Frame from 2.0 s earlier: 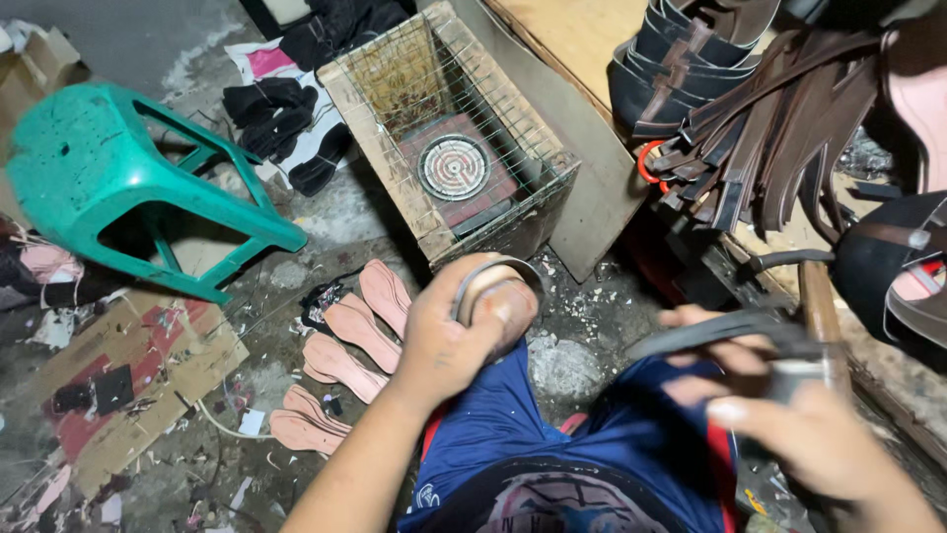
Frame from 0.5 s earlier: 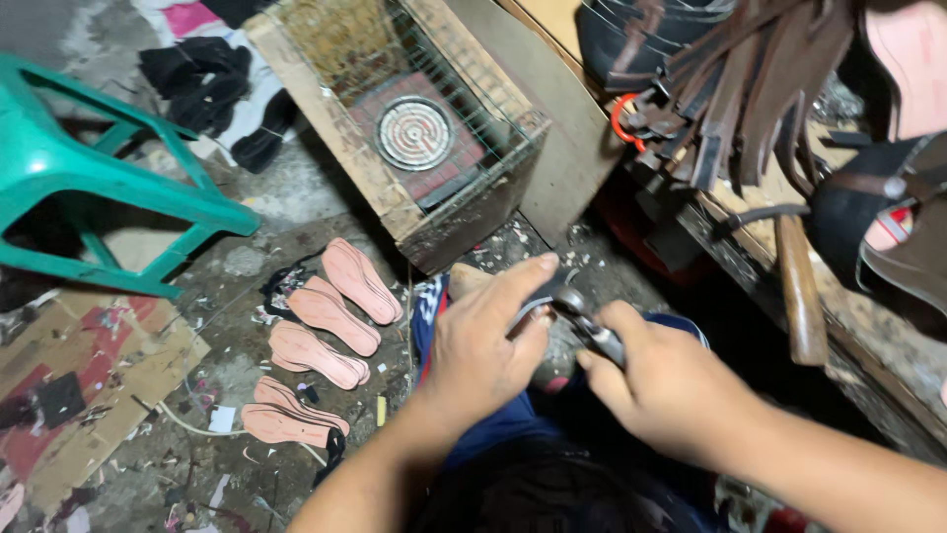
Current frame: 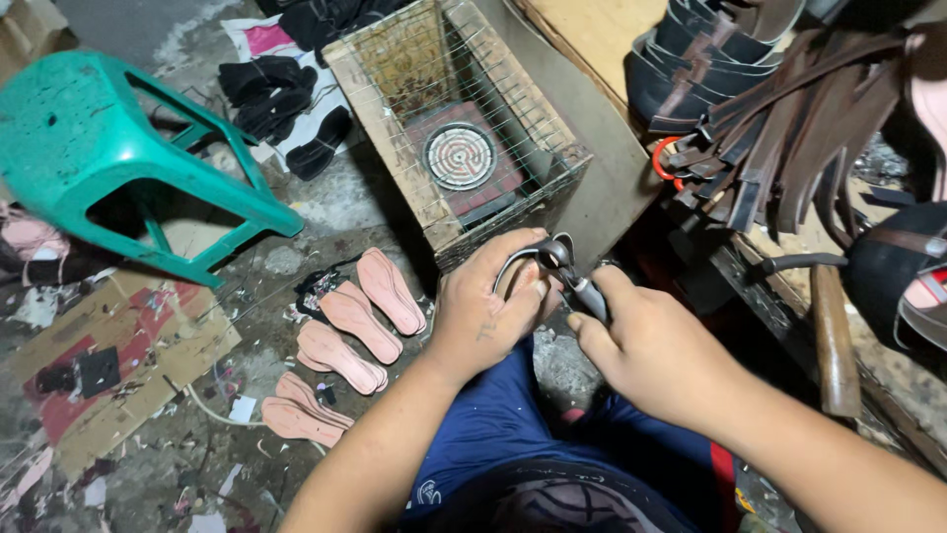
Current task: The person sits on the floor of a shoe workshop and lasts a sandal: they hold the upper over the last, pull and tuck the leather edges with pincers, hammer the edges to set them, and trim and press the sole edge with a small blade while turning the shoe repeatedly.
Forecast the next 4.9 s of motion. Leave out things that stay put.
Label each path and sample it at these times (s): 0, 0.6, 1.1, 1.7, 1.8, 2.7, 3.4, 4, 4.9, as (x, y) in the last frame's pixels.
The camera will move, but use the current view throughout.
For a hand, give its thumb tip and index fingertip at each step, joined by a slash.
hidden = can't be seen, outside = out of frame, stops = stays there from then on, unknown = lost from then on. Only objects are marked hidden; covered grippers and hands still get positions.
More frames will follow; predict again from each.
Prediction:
black shoe upper on wooden last: (530, 277) (497, 254) (505, 273) (493, 301) (491, 302) (504, 299) (522, 309) (594, 404) (603, 412)
metal pincers with grey handles: (582, 290) (515, 271) (519, 298) (508, 339) (504, 341) (919, 436) outside stops
wooden-handled hammer: (830, 318) (830, 318) (830, 318) (830, 318) (830, 318) (830, 318) (829, 310) (762, 434) (845, 392)
left hand: (536, 284)/(534, 234) (478, 246)/(484, 219) (480, 259)/(489, 231) (479, 295)/(489, 268) (477, 296)/(483, 270) (473, 279)/(467, 245) (531, 329)/(507, 268) (643, 378)/(634, 380) (647, 399)/(641, 391)
right hand: (573, 324)/(595, 303) (503, 288)/(523, 261) (520, 328)/(535, 295) (510, 371)/(523, 329) (511, 374)/(522, 327) (905, 464)/outside (811, 360)/(829, 348) (738, 462)/(736, 453) (849, 435)/(889, 405)

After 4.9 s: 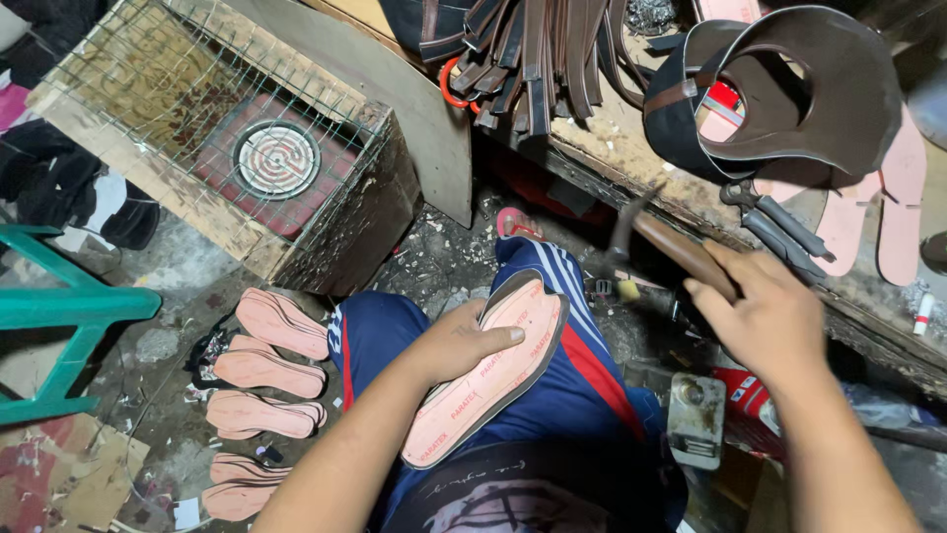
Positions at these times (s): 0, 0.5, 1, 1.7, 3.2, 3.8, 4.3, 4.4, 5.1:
black shoe upper on wooden last: (488, 367) (475, 339) (476, 316) (522, 322) (462, 387) (459, 326) (463, 346) (465, 345) (447, 375)
metal pincers with grey handles: (774, 227) (774, 227) (774, 227) (774, 227) (774, 227) (767, 220) (719, 300) (633, 341) (556, 382)
wooden-handled hammer: (678, 252) (662, 182) (669, 193) stops
left hand: (519, 337)/(519, 328) (470, 301)/(486, 276) (451, 303)/(453, 279) (466, 298)/(474, 292) (470, 387)/(470, 327) (527, 339)/(502, 283) (499, 347)/(489, 299) (499, 337)/(495, 309) (505, 374)/(500, 343)
right hand: (694, 289)/(715, 247) (616, 256)/(627, 222) (517, 375)/(528, 356) (575, 287)/(570, 279) (547, 307)/(533, 298) (753, 256)/(789, 205) (691, 320)/(691, 270) (616, 362)/(601, 315) (561, 419)/(553, 354)

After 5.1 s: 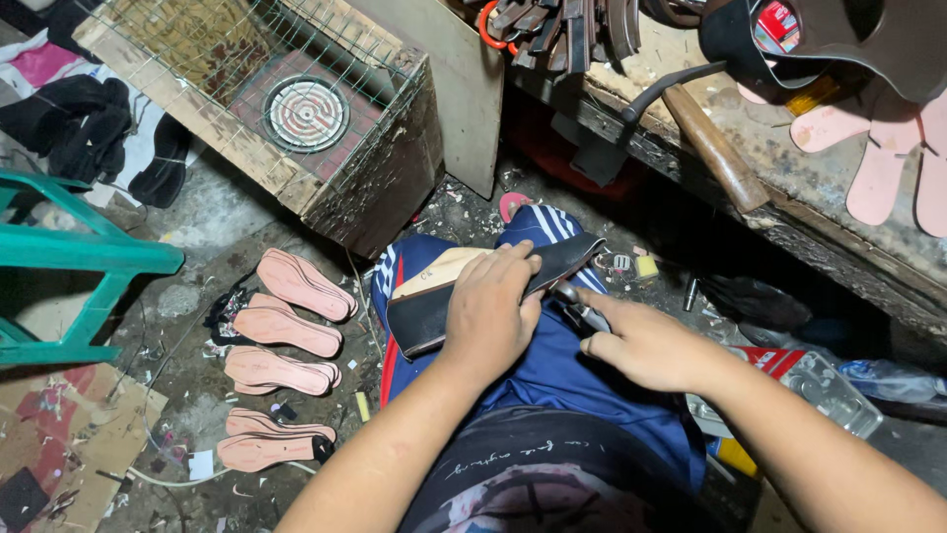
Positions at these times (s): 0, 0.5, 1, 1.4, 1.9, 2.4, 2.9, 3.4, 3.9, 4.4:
black shoe upper on wooden last: (481, 293) (479, 303) (483, 277) (486, 277) (487, 272) (573, 222) (522, 250) (543, 264) (503, 250) (443, 282)
metal pincers with grey handles: (584, 312) (583, 317) (560, 290) (560, 297) (577, 311) (688, 246) (648, 248) (617, 344) (555, 291) (434, 331)
left hand: (537, 296)/(535, 262) (538, 315)/(542, 276) (524, 272)/(517, 241) (532, 274)/(532, 231) (532, 275)/(524, 232) (576, 253)/(561, 172) (535, 266)/(524, 212) (558, 308)/(559, 259) (521, 264)/(496, 223) (389, 341)/(379, 298)
right hand: (590, 346)/(581, 290) (593, 351)/(588, 302) (563, 312)/(570, 290) (565, 325)/(584, 310) (581, 331)/(588, 306) (615, 268)/(640, 234) (614, 276)/(611, 247) (632, 363)/(579, 337) (529, 297)/(547, 269) (441, 344)/(439, 313)

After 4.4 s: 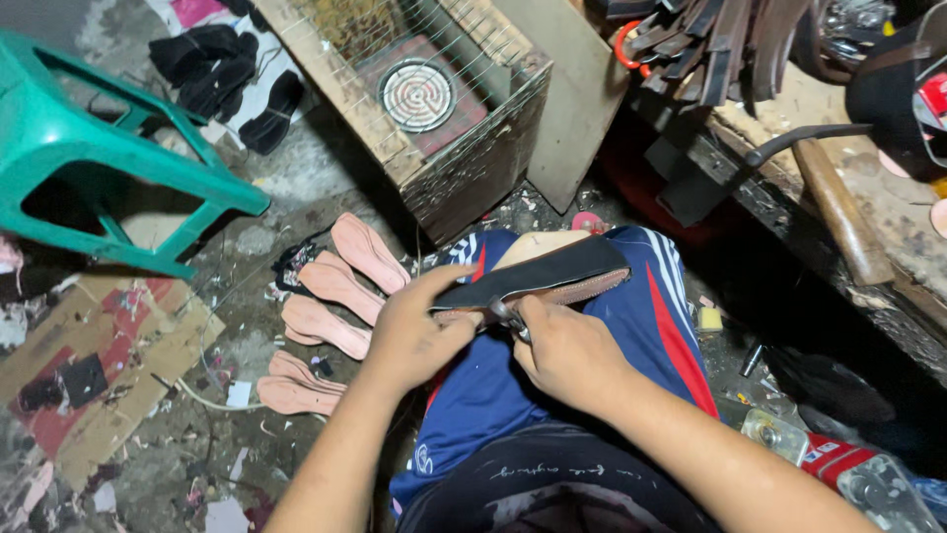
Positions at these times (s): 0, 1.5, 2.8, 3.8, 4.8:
black shoe upper on wooden last: (533, 278) (554, 281) (515, 262) (603, 307) (605, 288)
metal pincers with grey handles: (516, 323) (528, 336) (642, 229) (736, 360) (710, 310)
left hand: (468, 322)/(468, 279) (505, 308)/(508, 276) (533, 265)/(494, 196) (659, 349)/(690, 297) (667, 306)/(701, 262)
right hand: (515, 337)/(520, 307) (533, 373)/(546, 344) (573, 244)/(595, 222) (720, 379)/(741, 362) (706, 320)/(731, 314)

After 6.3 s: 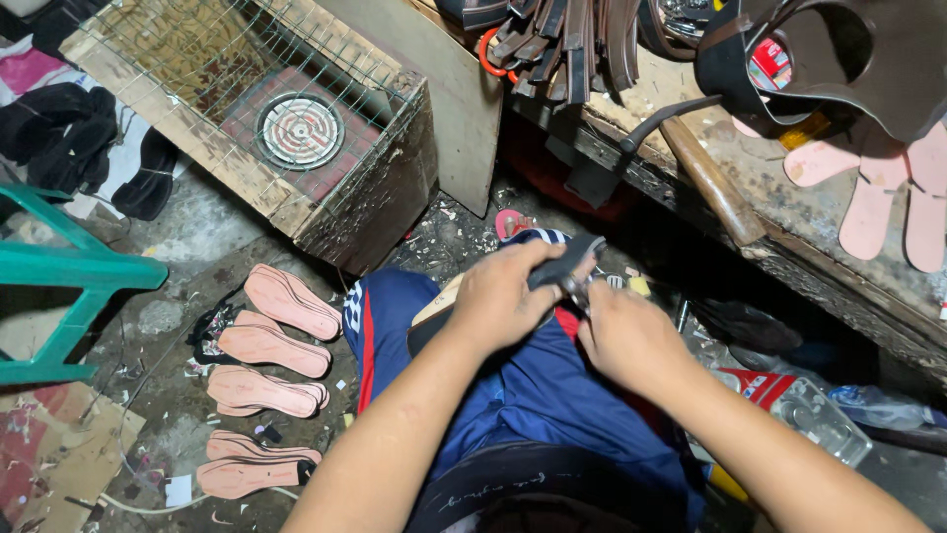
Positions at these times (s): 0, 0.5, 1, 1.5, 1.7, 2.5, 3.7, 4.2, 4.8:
metal pincers with grey handles: (580, 298) (594, 306) (589, 295) (594, 308) (595, 302) (597, 297) (601, 299) (599, 296) (596, 289)
left hand: (560, 291)/(559, 254) (558, 289)/(560, 241) (563, 291)/(563, 238) (563, 292)/(557, 254) (565, 304)/(557, 258) (574, 287)/(565, 257) (581, 291)/(573, 262) (573, 286)/(567, 255) (580, 277)/(564, 270)
right hand: (581, 319)/(596, 298) (588, 330)/(595, 311) (578, 307)/(587, 287) (584, 333)/(585, 291) (601, 335)/(603, 296) (595, 318)/(607, 295) (600, 316)/(616, 305) (605, 314)/(606, 283) (602, 314)/(609, 298)

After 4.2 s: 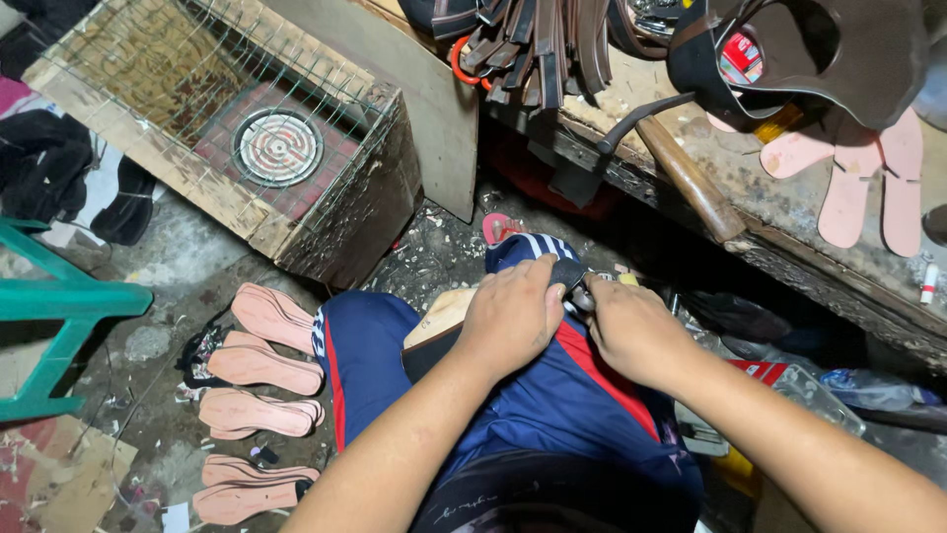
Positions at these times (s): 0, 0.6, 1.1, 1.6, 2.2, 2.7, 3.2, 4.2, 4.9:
black shoe upper on wooden last: (491, 315) (490, 314) (488, 317) (490, 319) (492, 321) (492, 318) (497, 326) (508, 325) (513, 320)
metal pincers with grey handles: (584, 301) (581, 294) (579, 297) (583, 301) (585, 305) (586, 306) (593, 320) (603, 317) (600, 323)
left hand: (557, 294)/(550, 262) (565, 283)/(548, 277) (568, 284)/(558, 276) (573, 288)/(563, 275) (579, 291)/(563, 288) (580, 293)/(570, 287) (582, 302)/(575, 291) (578, 313)/(580, 285) (581, 308)/(586, 277)
right hand: (592, 318)/(591, 288) (589, 318)/(595, 302) (600, 324)/(603, 312) (604, 331)/(608, 316) (600, 329)/(604, 315) (602, 336)/(609, 322) (591, 345)/(608, 333) (595, 346)/(596, 320) (621, 337)/(629, 333)

